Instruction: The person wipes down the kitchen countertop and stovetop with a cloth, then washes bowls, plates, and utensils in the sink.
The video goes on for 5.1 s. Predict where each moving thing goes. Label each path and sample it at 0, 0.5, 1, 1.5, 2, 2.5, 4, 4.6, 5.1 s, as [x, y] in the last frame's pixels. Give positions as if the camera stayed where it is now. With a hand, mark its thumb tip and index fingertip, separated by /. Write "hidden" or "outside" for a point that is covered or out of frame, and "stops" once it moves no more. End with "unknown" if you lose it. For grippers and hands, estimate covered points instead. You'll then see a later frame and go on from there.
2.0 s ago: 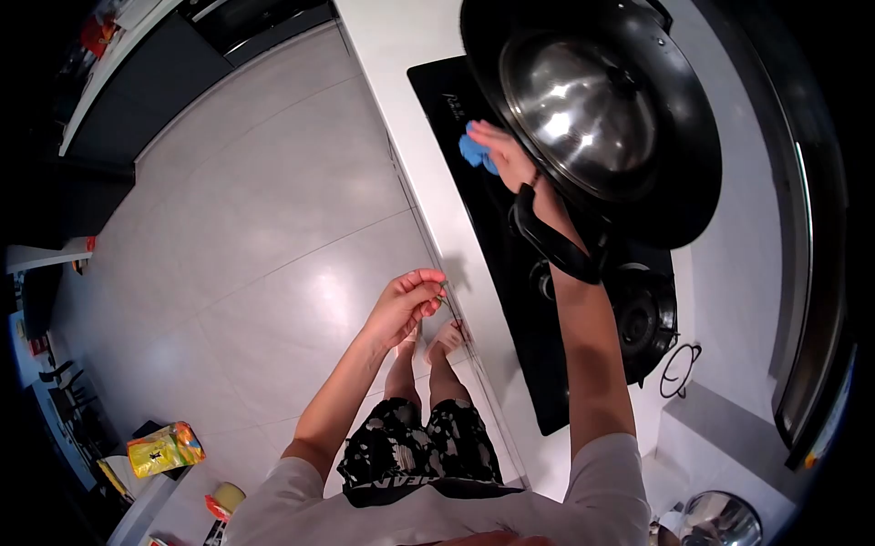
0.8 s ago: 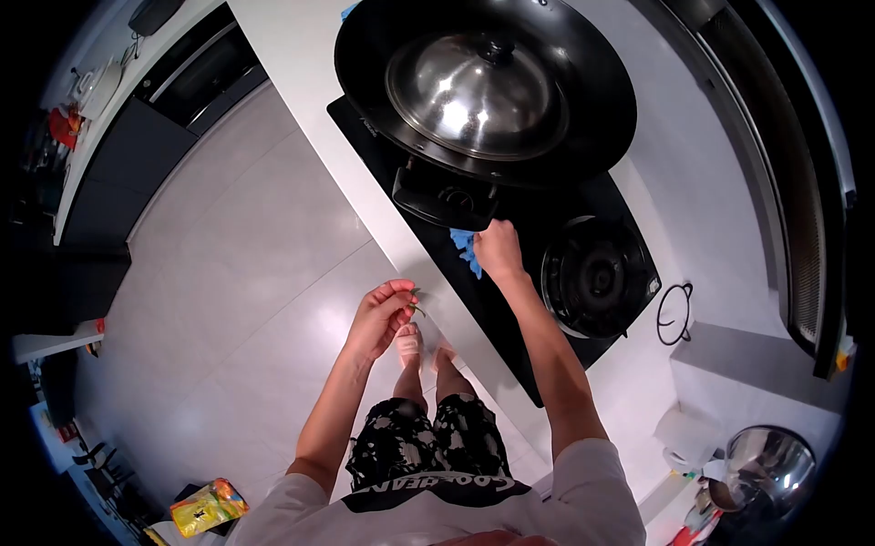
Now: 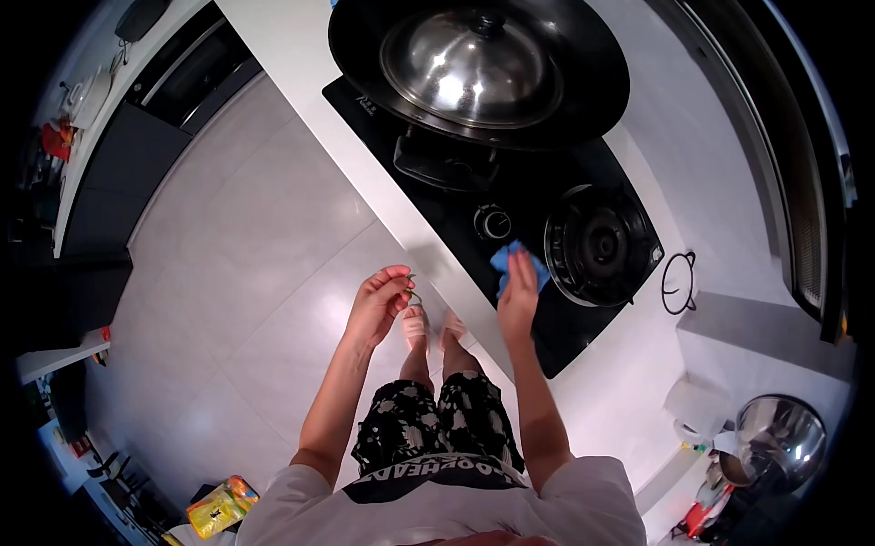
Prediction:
blue cloth: [518, 268] [452, 207] [546, 326] [559, 325] [589, 337] [543, 291] [535, 264] [585, 374] [624, 335]
green vegetable scraps: [413, 291] [426, 285] [470, 289] [495, 323] [538, 344] [511, 334] [482, 325] [560, 351] [571, 365]
left hand: [403, 280]/[408, 271] [416, 277]/[417, 267] [465, 282]/[467, 274] [493, 314]/[496, 302] [539, 332]/[540, 322] [508, 325]/[511, 314] [478, 316]/[480, 306] [562, 337]/[564, 328] [573, 352]/[576, 345]
right hand: [517, 277]/[513, 255] [426, 207]/[424, 182] [542, 341]/[540, 317] [542, 318]/[557, 298] [577, 351]/[584, 327] [524, 298]/[528, 273] [518, 264]/[516, 241] [574, 386]/[577, 368] [610, 344]/[620, 323]

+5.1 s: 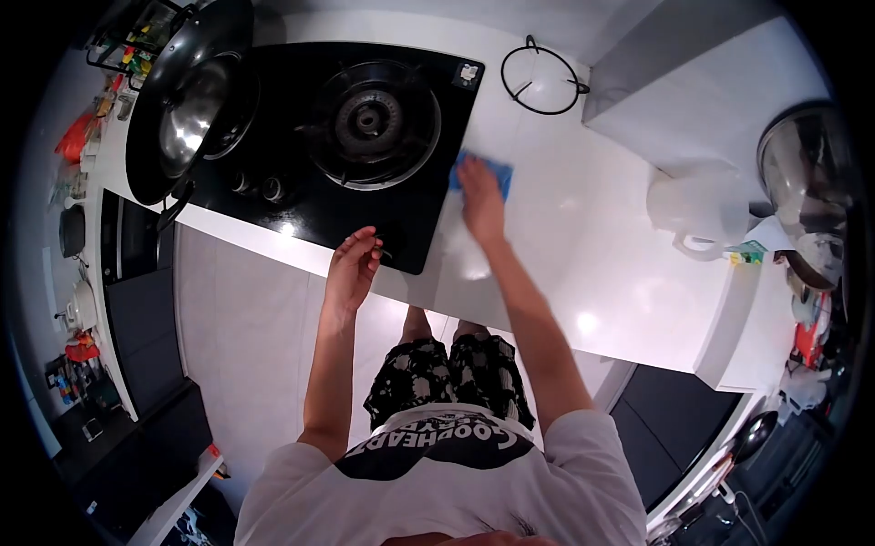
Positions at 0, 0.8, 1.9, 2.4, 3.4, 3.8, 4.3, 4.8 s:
blue cloth: [483, 176] [487, 124] [503, 243] [659, 341] [676, 381] [663, 459] [595, 537] outside
green vegetable scraps: [383, 251] [420, 238] [505, 262] [581, 303] [693, 344] [698, 416] [640, 522] outside
left hand: [370, 238]/[372, 229] [406, 226]/[407, 218] [503, 243]/[506, 233] [586, 289]/[590, 282] [700, 335]/[700, 331] [706, 412]/[706, 410] [646, 523]/[645, 521] outside
right hand: [476, 196]/[462, 168] [478, 132]/[469, 107] [479, 264]/[473, 243] [648, 351]/[664, 336] [668, 389]/[681, 376] [659, 469]/[665, 463] [590, 543]/[593, 541] outside

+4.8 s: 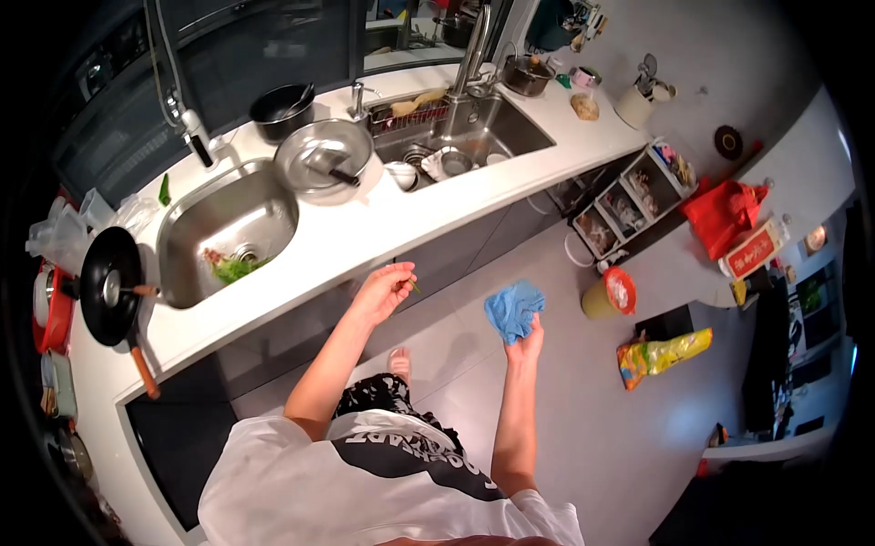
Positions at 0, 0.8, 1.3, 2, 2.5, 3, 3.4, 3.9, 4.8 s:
blue cloth: [514, 310] [511, 90] [489, 77] [456, 127] [456, 128] [450, 143] [448, 129] [424, 124] [380, 117]
left hand: [407, 267]/[412, 261] [414, 138]/[416, 140] [417, 141]/[419, 141] [438, 117]/[441, 118] [444, 115]/[452, 115] [436, 132]/[445, 129] [428, 127]/[423, 129] [445, 116]/[455, 117] [343, 86]/[343, 99]
right hand: [531, 307]/[526, 290] [519, 92]/[509, 81] [496, 79]/[489, 71] [459, 114]/[453, 119] [445, 107]/[448, 114] [439, 122]/[440, 133] [450, 112]/[447, 118] [444, 114]/[444, 119] [385, 109]/[376, 111]

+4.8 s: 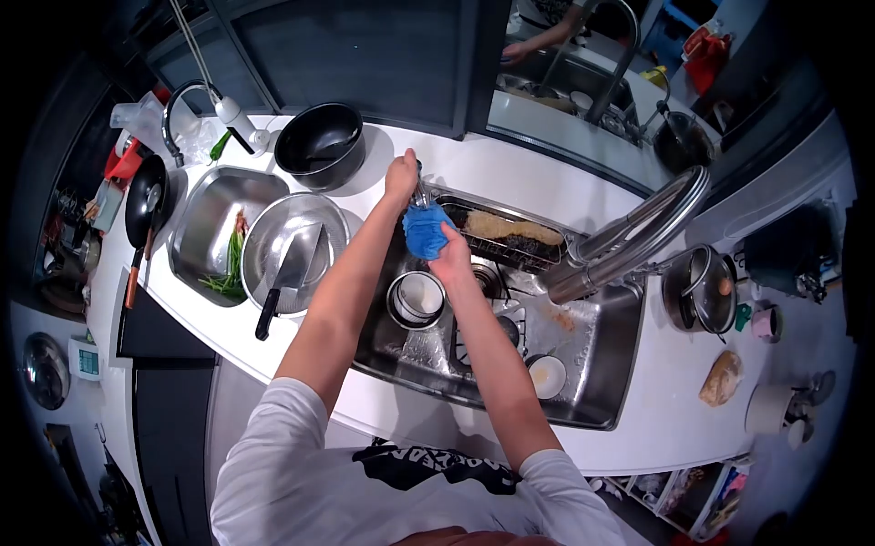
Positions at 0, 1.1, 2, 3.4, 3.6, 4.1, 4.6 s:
blue cloth: [427, 229] [489, 320] [470, 298] [531, 349] [534, 355] [510, 337] [487, 346]
left hand: [411, 150]/[413, 163] [501, 304]/[510, 306] [439, 242]/[437, 244] [483, 333]/[474, 322] [481, 330]/[481, 320] [491, 340]/[500, 312] [496, 316]/[495, 309]
right hand: [442, 221]/[432, 215] [480, 313]/[489, 318] [477, 292]/[472, 285] [546, 340]/[537, 335] [548, 347]/[542, 342] [525, 326]/[522, 317] [497, 353]/[495, 346]

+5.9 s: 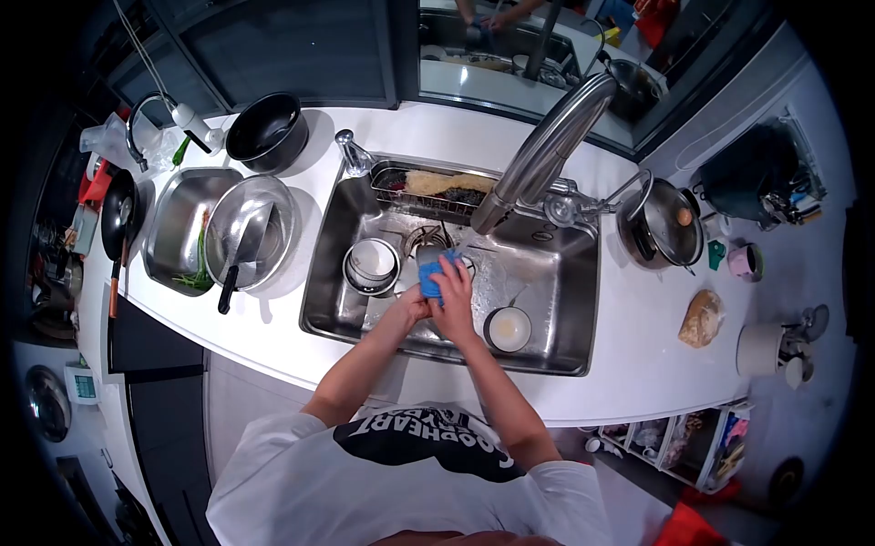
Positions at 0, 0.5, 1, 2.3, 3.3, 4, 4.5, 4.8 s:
blue cloth: [435, 276] [460, 269] [491, 272] [532, 302] [445, 267] [476, 273] [477, 258] [488, 285]
small grey bowl: [431, 261] [432, 267] [472, 280] [526, 293] stops
small white bowl: [509, 329] [509, 329] [509, 329] [495, 298] [447, 268] [448, 294] [466, 290] [470, 293]
left hand: [441, 278]/[450, 274] [442, 276]/[444, 279] [461, 295]/[467, 281] [479, 304]/[483, 287] [435, 268]/[434, 266] [433, 301]/[439, 301] [463, 296]/[473, 294] [467, 299]/[475, 295]
right hand: [435, 292]/[435, 275] [458, 264]/[445, 270] [489, 265]/[477, 265] [547, 289]/[537, 286] [440, 274]/[444, 270] [479, 274]/[480, 269] [474, 265]/[475, 254] [484, 265]/[465, 271]

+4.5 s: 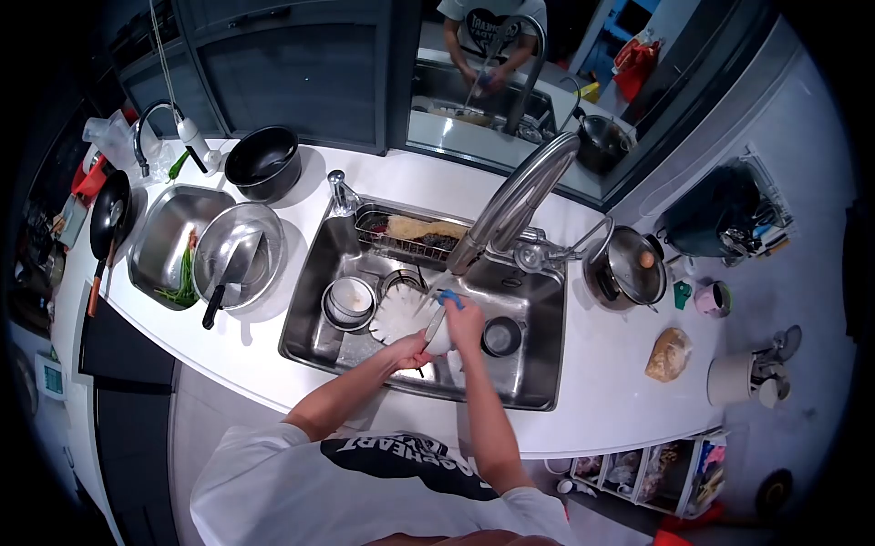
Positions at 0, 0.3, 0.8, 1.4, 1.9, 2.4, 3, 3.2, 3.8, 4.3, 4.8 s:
blue cloth: [450, 298] [460, 324] [476, 321] [534, 304] [541, 267] [448, 348] [438, 356] [439, 326] [397, 304] [432, 298] [415, 285]
small white bowl: [439, 328] [442, 331] [453, 324] [493, 327] [503, 337] stops
white plate with black stripes: [403, 315] [403, 315] [403, 315] [403, 315] [403, 315] [416, 315] [414, 321] [409, 305] [431, 307] [416, 318] [419, 312]
left hand: [436, 334]/[444, 333] [439, 337]/[447, 334] [455, 335]/[459, 327] [476, 332]/[472, 317] [475, 331]/[473, 326] [394, 310]/[385, 296] [391, 307]/[388, 308] [387, 306]/[388, 291] [390, 298]/[404, 303] [386, 305]/[396, 304] [385, 302]/[394, 299]
right hand: [448, 304]/[448, 295] [457, 305]/[439, 310] [476, 321]/[479, 313] [538, 292]/[553, 276] [551, 251]/[554, 243] [446, 333]/[444, 330] [433, 343]/[431, 348] [436, 317]/[443, 312] [399, 315]/[401, 299] [438, 310]/[439, 297] [419, 298]/[414, 285]

